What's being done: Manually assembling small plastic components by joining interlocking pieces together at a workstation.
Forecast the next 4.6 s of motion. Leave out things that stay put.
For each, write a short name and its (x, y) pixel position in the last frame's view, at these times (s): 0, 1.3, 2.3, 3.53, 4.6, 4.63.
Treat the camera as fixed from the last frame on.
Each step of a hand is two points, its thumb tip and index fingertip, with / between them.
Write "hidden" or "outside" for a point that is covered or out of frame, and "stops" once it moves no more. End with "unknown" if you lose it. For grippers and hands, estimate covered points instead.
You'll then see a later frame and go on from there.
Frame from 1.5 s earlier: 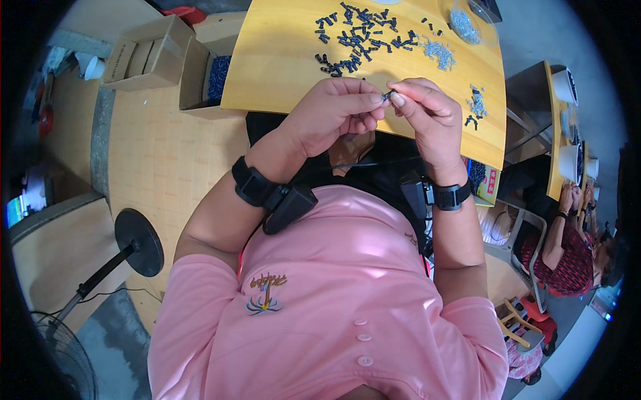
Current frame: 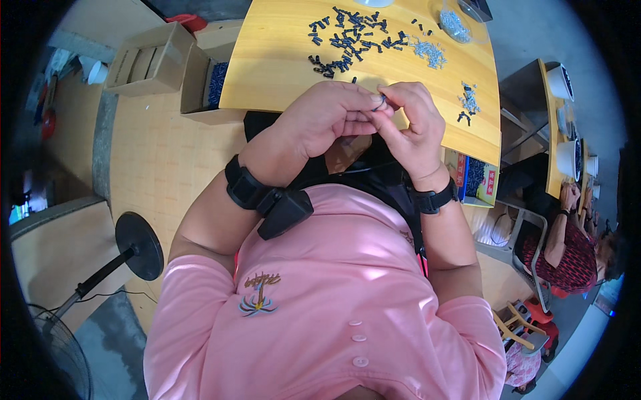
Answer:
small black plastic assembly: (383, 99) (355, 121) (355, 125) hidden hidden hidden
left hand: (373, 94)/(384, 103) (353, 121)/(361, 128) (359, 130)/(361, 128) (187, 52)/(193, 54) (325, 30)/(317, 20) (325, 30)/(317, 21)
right hand: (376, 113)/(385, 93) (359, 134)/(372, 134) (360, 137)/(372, 132) (368, 116)/(373, 116) stops

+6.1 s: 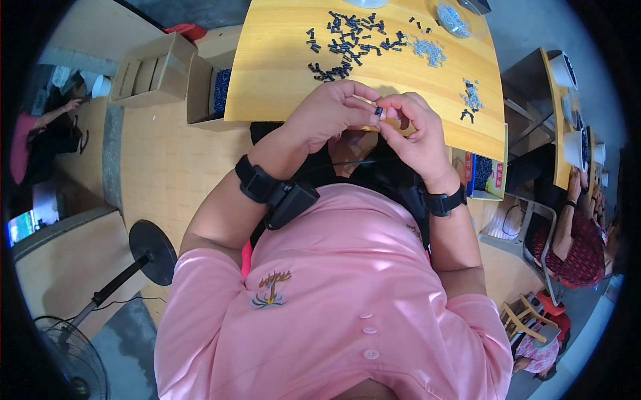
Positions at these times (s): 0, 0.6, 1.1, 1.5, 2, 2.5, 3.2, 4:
left hand: (374, 116)/(375, 101) (381, 107)/(381, 107) (379, 100)/(381, 106) (378, 106)/(381, 111) (380, 109)/(383, 112) (368, 107)/(370, 111) stops
right hand: (383, 124)/(382, 106) (388, 118)/(388, 102) (387, 118)/(386, 102) (397, 109)/(397, 104) (387, 121)/(392, 105) (395, 114)/(400, 101) (439, 69)/(440, 64) (428, 87)/(428, 82)

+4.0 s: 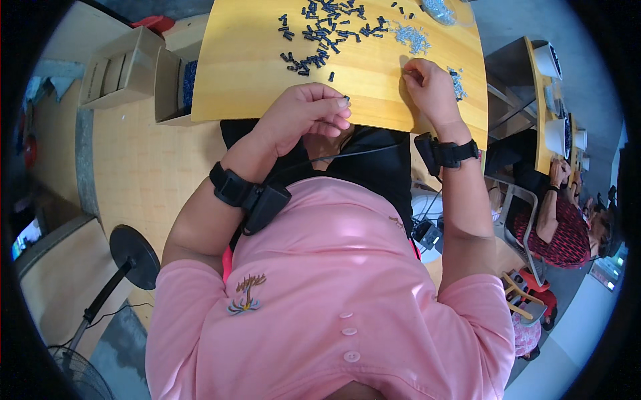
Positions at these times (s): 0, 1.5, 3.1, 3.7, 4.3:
small black plastic housing: (347, 98) (360, 102) hidden (318, 85) (318, 87)
tiny silver spring: (404, 72) (365, 104) hidden hidden hidden
left hand: (344, 101)/(345, 105) (354, 109)/(356, 105) (346, 111)/(347, 111) (311, 87)/(315, 92) (311, 88)/(316, 92)
right hand: (410, 76)/(410, 71) (371, 101)/(369, 94) (348, 120)/(352, 106) (349, 87)/(344, 76) (345, 79)/(342, 74)

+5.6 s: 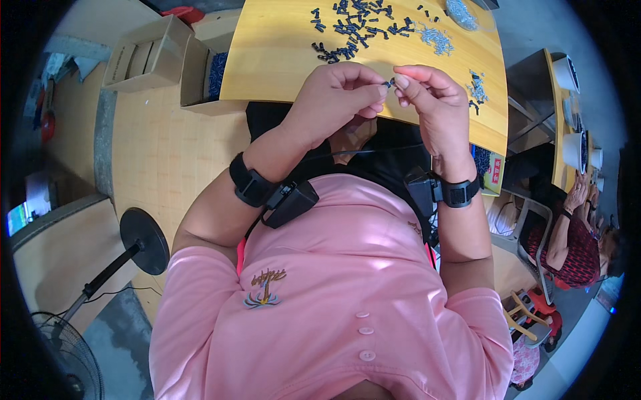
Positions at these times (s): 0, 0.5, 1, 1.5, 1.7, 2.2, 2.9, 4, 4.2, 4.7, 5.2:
small black plastic housing: (387, 85) (386, 77) (384, 75) (377, 73) (384, 67) (393, 83) hidden hidden hidden hidden hidden
small black plastic plug: (393, 82) (392, 73) (389, 73) (390, 66) (391, 63) (398, 85) hidden hidden hidden hidden hidden
left hand: (382, 88)/(383, 85) (383, 81)/(385, 78) (383, 82)/(384, 79) (373, 78)/(374, 74) (381, 74)/(382, 74) (385, 83)/(392, 89) (379, 92)/(385, 96) (379, 130)/(383, 135) (380, 135)/(385, 140) (368, 124)/(373, 134) (366, 117)/(373, 120)
right hand: (401, 81)/(397, 68) (400, 73)/(398, 63) (395, 74)/(394, 64) (386, 78)/(384, 68) (394, 78)/(392, 58) (388, 96)/(394, 69) (381, 103)/(380, 80) (384, 137)/(403, 132) (386, 140)/(404, 138) (376, 133)/(390, 130) (372, 130)/(383, 126)

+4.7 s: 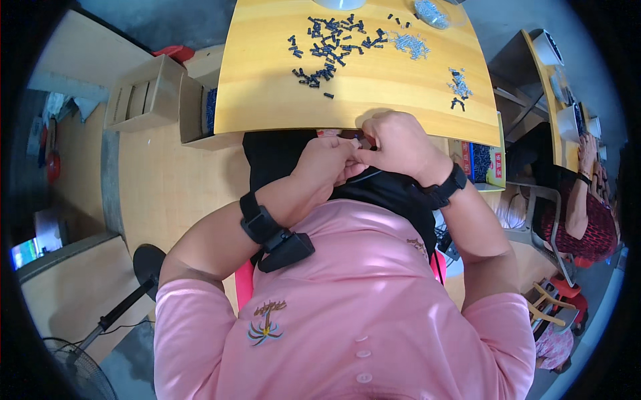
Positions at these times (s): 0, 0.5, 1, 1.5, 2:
left hand: (356, 140)/(363, 149) (354, 134)/(361, 136) (355, 130)/(359, 131) (189, 109)/(196, 108) (208, 91)/(211, 85)
right hand: (364, 148)/(377, 142) (360, 146)/(371, 140) (358, 139)/(371, 136) (359, 133)/(376, 134) (351, 134)/(365, 134)

